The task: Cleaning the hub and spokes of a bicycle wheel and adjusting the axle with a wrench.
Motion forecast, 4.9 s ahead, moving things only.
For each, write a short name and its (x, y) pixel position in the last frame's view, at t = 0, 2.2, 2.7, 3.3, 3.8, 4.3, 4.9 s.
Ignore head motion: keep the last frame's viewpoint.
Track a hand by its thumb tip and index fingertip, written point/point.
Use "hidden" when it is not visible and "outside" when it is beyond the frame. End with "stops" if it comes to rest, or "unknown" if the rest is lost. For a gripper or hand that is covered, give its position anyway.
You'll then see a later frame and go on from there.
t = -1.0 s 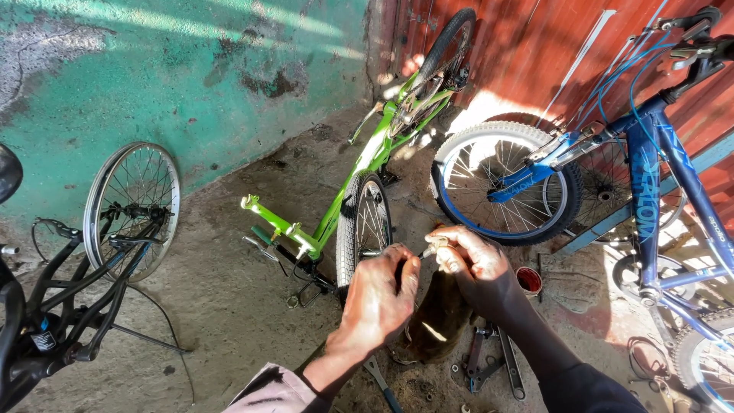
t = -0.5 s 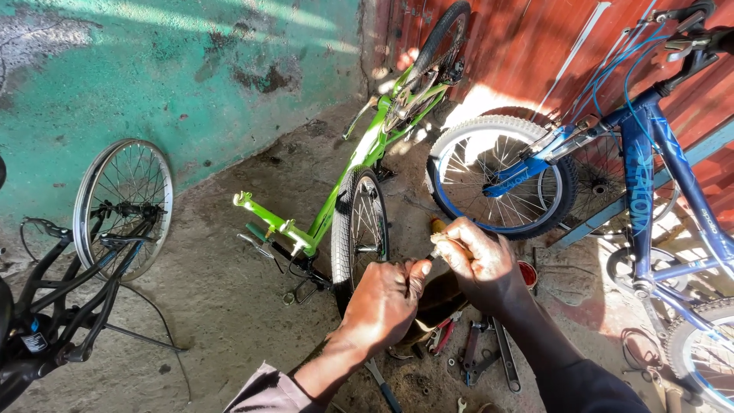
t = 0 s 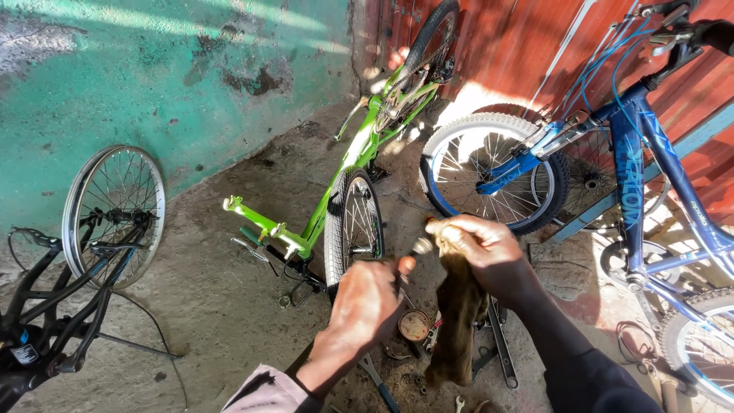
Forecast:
metal wheel axle: (412, 256) hidden (424, 258) (419, 264) (382, 242) (387, 246) (374, 238)
dirty tan rag: (456, 307) (436, 282) (445, 260) (453, 268) (433, 281) (431, 284) (399, 306)
left hand: (394, 271)/(395, 294) (429, 271)/(429, 296) (412, 260)/(396, 299) (407, 260)/(395, 298) (400, 252)/(406, 260) (408, 265)/(407, 268) (396, 249)/(393, 257)
right hand: (450, 238)/(436, 232) (424, 260)/(422, 252) (441, 258)/(432, 247) (460, 244)/(437, 241) (457, 254)/(437, 238) (449, 267)/(433, 243) (424, 283)/(419, 264)

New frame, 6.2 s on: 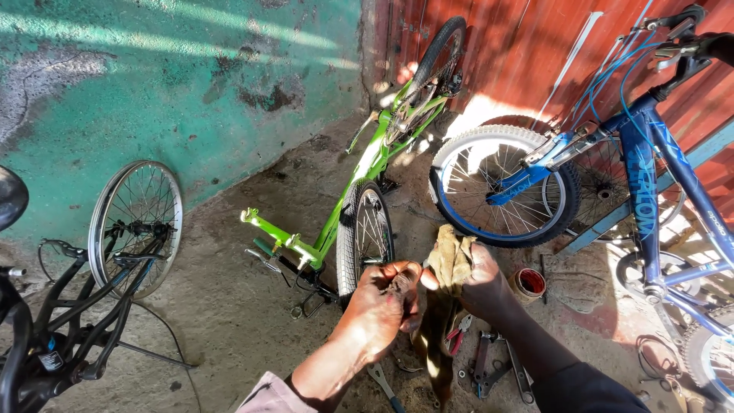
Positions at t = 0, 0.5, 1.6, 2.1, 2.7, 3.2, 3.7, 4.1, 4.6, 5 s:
metal wheel axle: (424, 265) (438, 275) (420, 266) (413, 261) (419, 266) (421, 256) (411, 257) (402, 254) (408, 258) (412, 262)
dirty tan rag: (443, 287) (459, 268) (452, 279) (444, 284) (449, 279) (458, 272) (452, 292) (434, 306) (452, 309) (443, 309)
left hand: (416, 283)/(412, 269) (416, 272)/(448, 294) (397, 286)/(399, 302) (408, 274)/(413, 292) (418, 291)/(424, 294) (418, 268)/(425, 289) (417, 270)/(418, 278) (417, 271)/(416, 272) (423, 282)/(420, 280) (423, 285)/(425, 278)
right hand: (426, 277)/(436, 263) (443, 264)/(437, 254) (452, 278)/(452, 274) (426, 284)/(434, 257) (432, 268)/(446, 251) (483, 233)/(477, 222) (458, 256)/(452, 250) (440, 274)/(434, 264) (441, 279)/(439, 269) (443, 284)/(438, 272)

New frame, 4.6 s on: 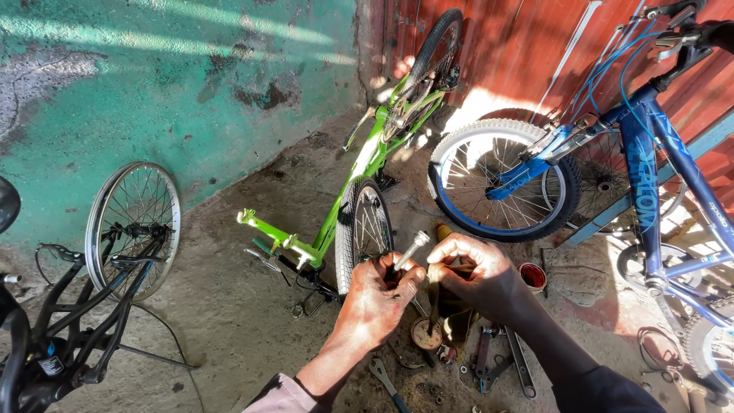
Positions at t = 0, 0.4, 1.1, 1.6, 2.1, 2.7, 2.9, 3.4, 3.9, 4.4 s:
metal wheel axle: (405, 257) (409, 261) (398, 250) (408, 258) (394, 246) (414, 253) (415, 254) (424, 262) (417, 260) (411, 257)
dirty tan rag: (450, 307) (441, 308) (431, 304) (446, 312) (418, 297) (447, 299) (432, 300) (445, 312) stops
left hand: (420, 281)/(417, 278) (421, 284)/(422, 277) (411, 267)/(410, 271) (420, 277)/(419, 275) (407, 260)/(407, 264) (408, 263)/(421, 282) (411, 266)/(420, 286) (430, 285)/(412, 296) (412, 271)/(405, 295) (408, 266)/(418, 289)
right hand: (439, 277)/(436, 267) (440, 282)/(435, 270) (438, 269)/(436, 273) (437, 264)/(436, 270) (432, 270)/(426, 272) (432, 256)/(434, 249) (432, 256)/(435, 244) (441, 249)/(438, 248) (459, 240)/(452, 236) (445, 258)/(444, 251)

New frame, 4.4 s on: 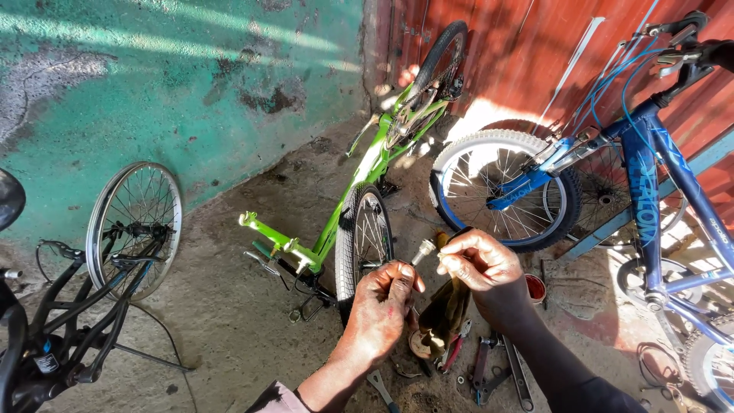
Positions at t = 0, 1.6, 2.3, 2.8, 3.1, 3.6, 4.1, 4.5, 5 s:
metal wheel axle: (415, 260) (434, 275) (428, 274) (431, 271) (415, 254) (412, 265) (427, 267) (422, 264) (417, 272)
left hand: (412, 270)/(422, 293) (431, 301)/(426, 328) (428, 286)/(423, 317) (439, 303)/(436, 317) (406, 258)/(407, 287) (395, 257)/(411, 289) (426, 282)/(437, 291) (413, 289)/(416, 280) (414, 288)/(419, 277)
right hand: (449, 263)/(448, 256) (446, 254)/(438, 255) (434, 268)/(429, 262) (436, 267)/(430, 262) (450, 262)/(448, 237) (450, 266)/(446, 258) (444, 265)/(442, 257) (434, 278)/(425, 269) (435, 278)/(427, 269)

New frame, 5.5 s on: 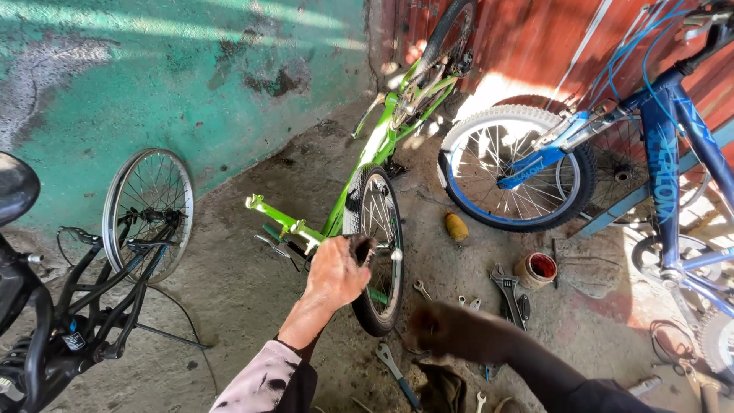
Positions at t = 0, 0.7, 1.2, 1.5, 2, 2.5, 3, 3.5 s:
metal wheel axle: (438, 247) (454, 238) (490, 214) (499, 189) (511, 187) (507, 190) (496, 193) (486, 181)
bicycle wheel with black tire and silver rim: (375, 250) (380, 246) (395, 224) (424, 191) (449, 180) (466, 181) (472, 178) (462, 167)
left hand: (360, 259)/(364, 245) (377, 241)/(337, 239) (359, 222)/(347, 212) (351, 195)/(341, 196) (348, 196)/(344, 196) (361, 200)/(357, 195) (367, 200)/(363, 194) (343, 192)/(343, 190)
right hand: (415, 342)/(417, 325) (469, 239)/(470, 235) (502, 211)/(501, 202) (511, 192)/(514, 184) (521, 193)/(528, 183) (513, 192)/(517, 185) (502, 194)/(505, 194) (550, 169)/(579, 167)

